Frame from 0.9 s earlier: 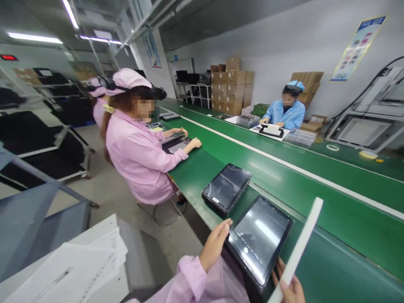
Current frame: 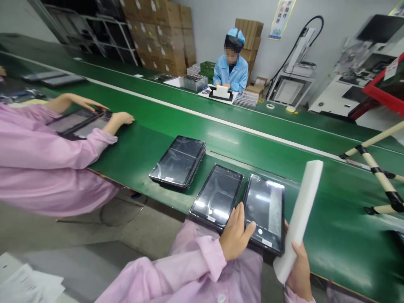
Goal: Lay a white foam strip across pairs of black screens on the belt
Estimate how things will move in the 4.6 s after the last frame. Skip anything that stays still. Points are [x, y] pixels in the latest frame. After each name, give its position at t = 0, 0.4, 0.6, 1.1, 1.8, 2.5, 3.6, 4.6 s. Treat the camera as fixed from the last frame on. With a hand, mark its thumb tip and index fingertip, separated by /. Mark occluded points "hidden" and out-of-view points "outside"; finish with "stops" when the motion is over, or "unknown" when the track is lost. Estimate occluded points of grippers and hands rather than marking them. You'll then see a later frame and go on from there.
white foam strip: [299, 221] [295, 217] [296, 212] [318, 199] [329, 225] [244, 194] stops
left hand: [254, 225]/[244, 205] [201, 195]/[198, 185] [200, 197]/[200, 189] [200, 194]/[200, 188] [202, 189]/[204, 187] [201, 187]/[202, 185] [200, 189]/[198, 185] [216, 211]/[203, 187]
right hand: [290, 236]/[285, 222] [287, 231]/[284, 219] [289, 226]/[284, 216] [302, 225]/[310, 217] [327, 243]/[314, 236] [263, 209]/[256, 200] [287, 233]/[283, 234] [283, 230]/[278, 227]

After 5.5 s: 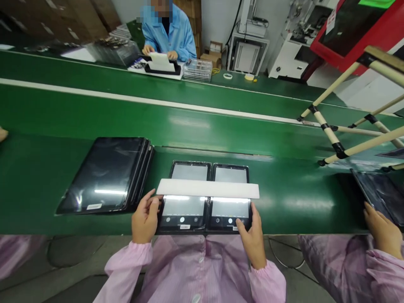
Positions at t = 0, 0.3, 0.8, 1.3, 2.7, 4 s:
white foam strip: [208, 189] [208, 189] [208, 189] [208, 189] [212, 188] [176, 170]
left hand: [157, 198]/[155, 189] [157, 198]/[155, 189] [155, 198]/[153, 190] [183, 233]/[188, 221] [156, 188]/[157, 180] [157, 196]/[160, 194]
right hand: [240, 217]/[252, 202] [232, 216]/[252, 200] [245, 217]/[252, 201] [245, 217]/[252, 201] [256, 197]/[259, 188] [256, 206]/[252, 197]

